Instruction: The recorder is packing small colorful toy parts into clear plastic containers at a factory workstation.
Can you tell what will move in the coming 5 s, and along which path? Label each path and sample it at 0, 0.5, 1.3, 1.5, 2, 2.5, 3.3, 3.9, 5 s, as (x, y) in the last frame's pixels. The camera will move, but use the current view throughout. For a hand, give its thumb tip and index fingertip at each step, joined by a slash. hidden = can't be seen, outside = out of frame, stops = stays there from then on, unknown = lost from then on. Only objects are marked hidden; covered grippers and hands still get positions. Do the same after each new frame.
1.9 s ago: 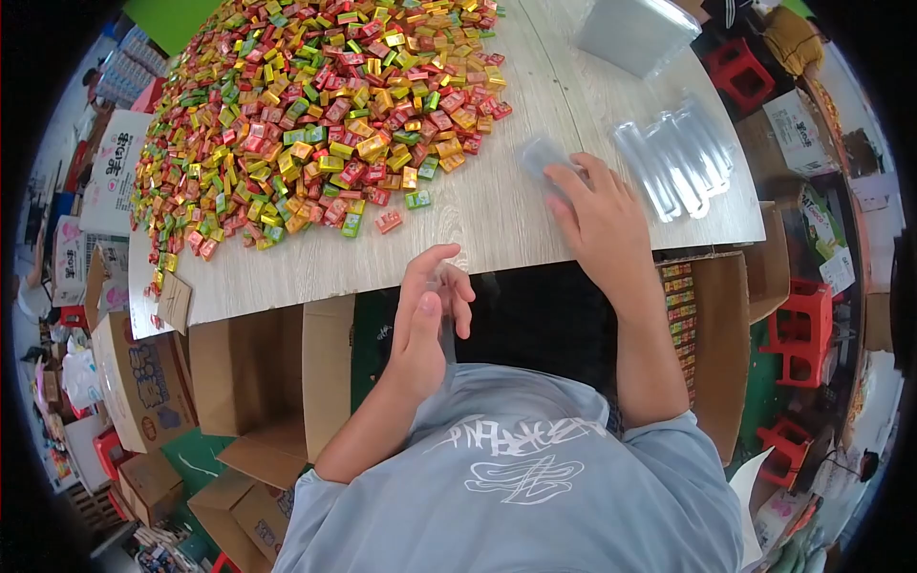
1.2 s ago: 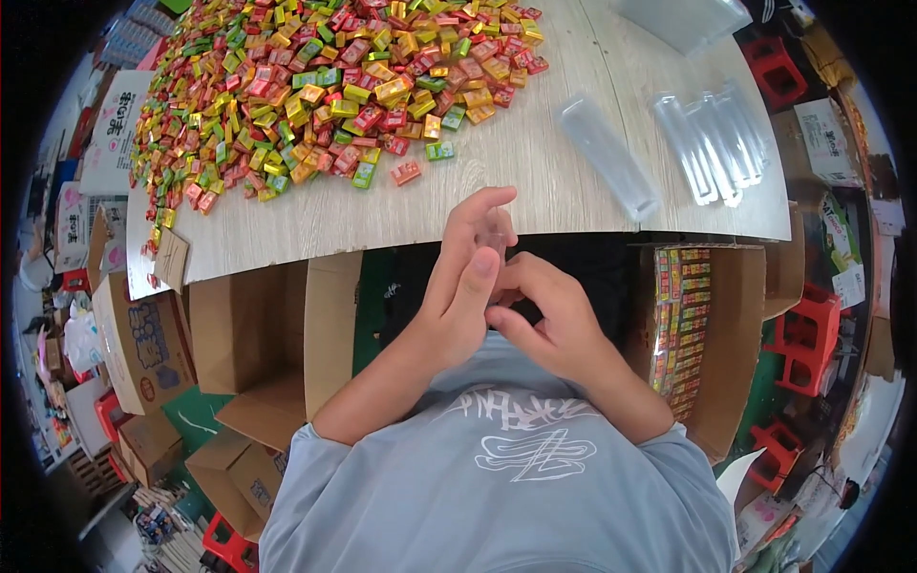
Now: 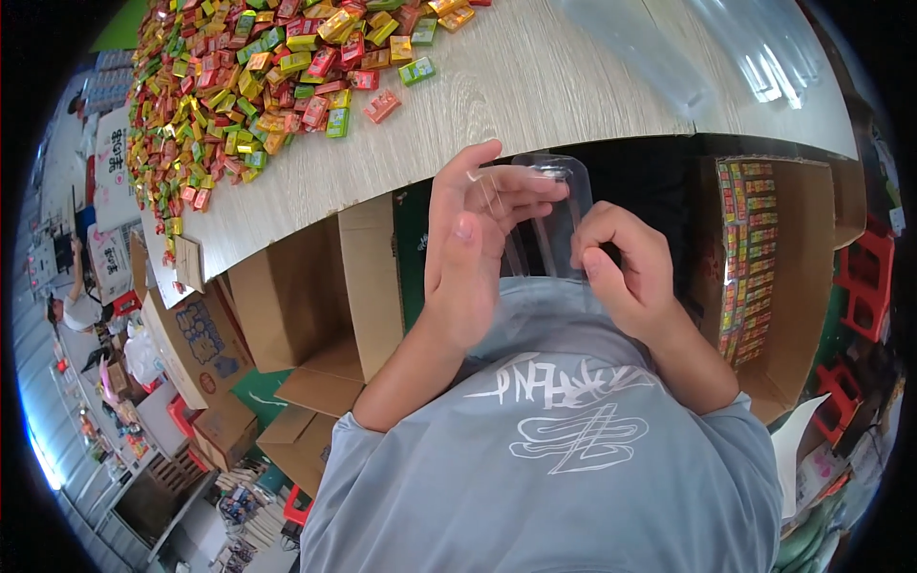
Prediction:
short stack of clear plastic trays: (640, 50) (640, 50) (627, 44) (685, 21) (722, 24) (724, 33) (716, 28) (727, 39) (724, 29)
single clear plastic tray: (502, 229) (511, 245) (473, 263) (479, 262) (495, 252) (491, 250) (469, 164) (519, 151) (550, 127)
single clear plastic tray: (556, 215) (528, 257) (626, 37) hidden hidden hidden hidden hidden hidden
left hand: (460, 212)/(496, 136) (521, 236)/(525, 163) (451, 235)/(474, 170) (461, 232)/(484, 171) (484, 220)/(501, 168) (490, 221)/(503, 169) (478, 170)/(506, 99) (438, 102)/(475, 51) (464, 66)/(505, 33)
right hand: (583, 253)/(585, 259) (512, 294)/(517, 279) (644, 97)/(662, 62) (698, 68)/(720, 50) (736, 56)/(754, 45) (742, 73)/(757, 60) (704, 30)/outside (724, 78)/(750, 59) (731, 84)/(756, 60)

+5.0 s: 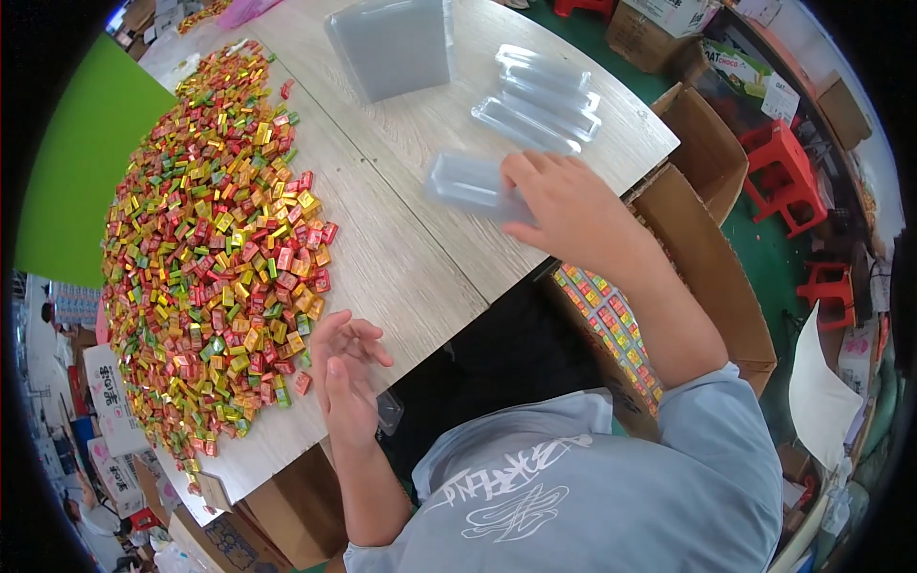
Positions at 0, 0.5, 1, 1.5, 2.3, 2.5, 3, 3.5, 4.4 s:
short stack of clear plastic trays: (483, 186) (470, 190) (528, 113) (504, 121) (538, 178) (550, 98) (547, 113) (535, 146) (540, 83)
single clear plastic tray: (374, 390) (370, 389) (362, 375) (366, 282) (385, 241) (385, 241) (385, 241) (385, 241) hidden
left hand: (327, 360)/(345, 309) (340, 344)/(357, 300) (323, 320)/(344, 280) (362, 239)/(358, 222) (489, 165)/(472, 146) (502, 78)/(487, 65) (506, 99)/(494, 90) (495, 142)/(475, 123) (506, 90)/(484, 67)
right hand: (515, 222)/(519, 187) (509, 223)/(506, 189) (547, 147)/(563, 118) (523, 165)/(534, 125) (579, 231)/(574, 188) (586, 156)/(589, 107) (579, 158)/(583, 110) (567, 193)/(571, 141) (577, 126)/(578, 76)

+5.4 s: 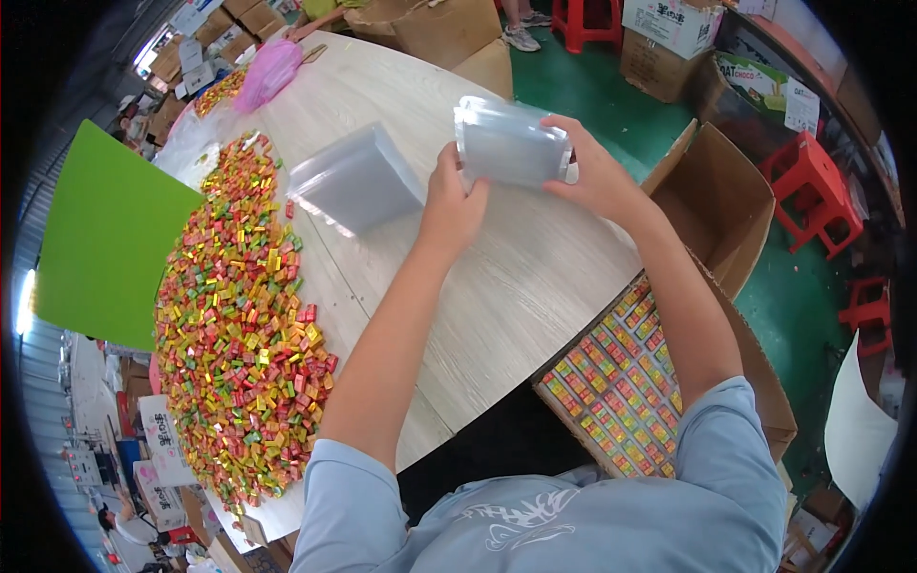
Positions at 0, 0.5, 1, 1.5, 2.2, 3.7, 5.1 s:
short stack of clear plastic trays: (512, 145) (526, 178) (511, 276) (512, 274) (440, 331) (424, 373) (470, 291)
single clear plastic tray: hidden hidden hidden hidden (351, 423) (412, 356) hidden
left hand: (481, 175)/(455, 143) (491, 218)/(458, 174) (478, 256)/(467, 204) (486, 265)/(474, 226) (379, 418)/(350, 391) (417, 381)/(419, 356) (478, 447)/(444, 398)
right hand: (550, 183)/(543, 122) (570, 227)/(561, 160) (560, 303)/(539, 248) (554, 289)/(543, 244) (502, 332)/(472, 300) (496, 360)/(471, 340) (495, 291)/(479, 254)

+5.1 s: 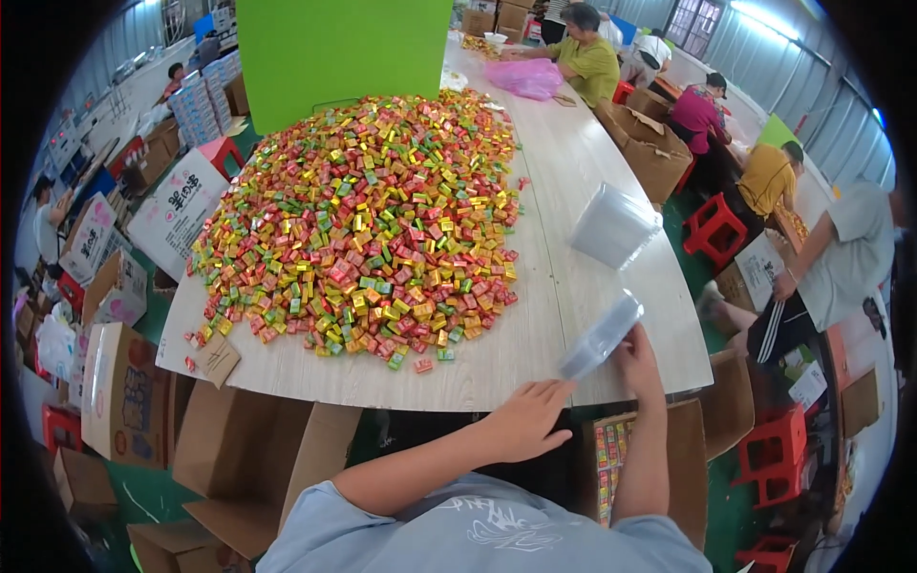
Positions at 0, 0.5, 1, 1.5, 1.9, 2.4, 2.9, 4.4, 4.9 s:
short stack of clear plastic trays: (602, 335) (575, 320) (568, 325) (585, 321) (627, 331) stops
left hand: (565, 430)/(572, 380) (587, 407)/(594, 393) (582, 392)/(591, 384) (534, 338)/(533, 294) (553, 301)/(560, 264) (609, 210)/(612, 197) (616, 209)/(613, 202) stops
right hand: (614, 346)/(620, 319) (557, 301)/(543, 287) (573, 308)/(557, 294) (645, 224)/(644, 218) (627, 217)/(627, 214) (630, 215)/(625, 215) (634, 211)/(632, 211) stops

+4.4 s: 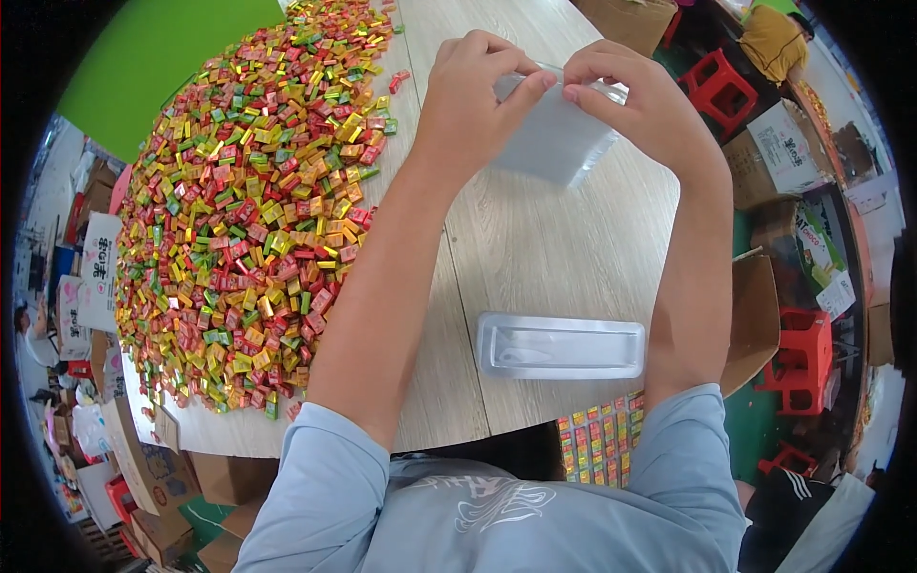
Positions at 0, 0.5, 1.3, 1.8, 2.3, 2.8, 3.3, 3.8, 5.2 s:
right hand: (569, 92)/(569, 86) (573, 83)/(573, 80) (569, 88)/(571, 81) (571, 84)/(570, 78) (571, 88)/(573, 82) (571, 90)/(572, 80) (571, 84)/(572, 80) (570, 91)/(573, 81) (582, 92)/(588, 83)

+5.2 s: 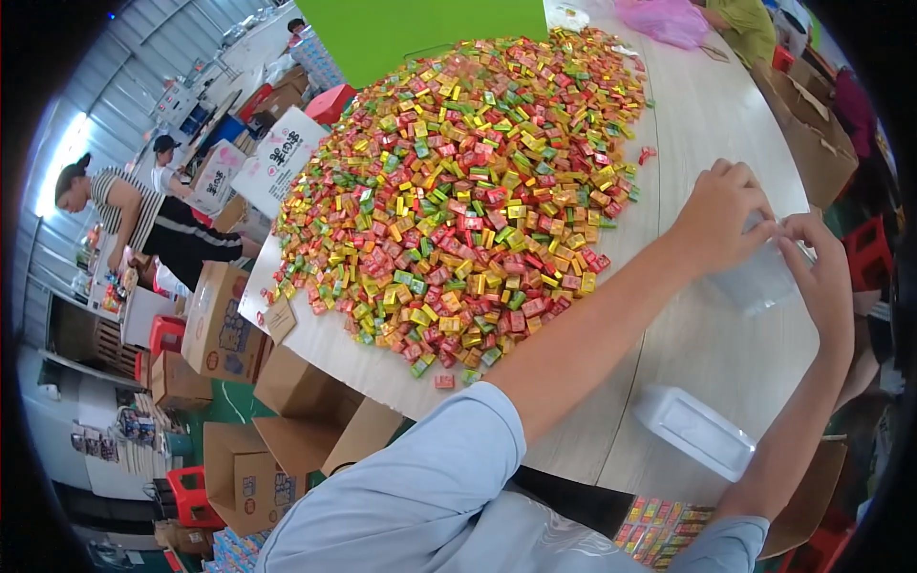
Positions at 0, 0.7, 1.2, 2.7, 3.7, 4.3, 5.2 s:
single clear plastic tray: hidden hidden hidden (763, 222) (808, 199) (728, 420) (701, 417)
left hand: (767, 235)/(765, 223) (765, 237)/(765, 224) (762, 235)/(764, 221) (746, 228)/(741, 163) (759, 238)/(750, 162) (783, 170)/(774, 133) (668, 435)/(686, 367)
right hand: (786, 242)/(792, 237) (786, 242)/(791, 239) (788, 247)/(793, 242) (769, 241)/(777, 241) (825, 238)/(831, 234) (732, 455)/(751, 432) (698, 450)/(714, 424)

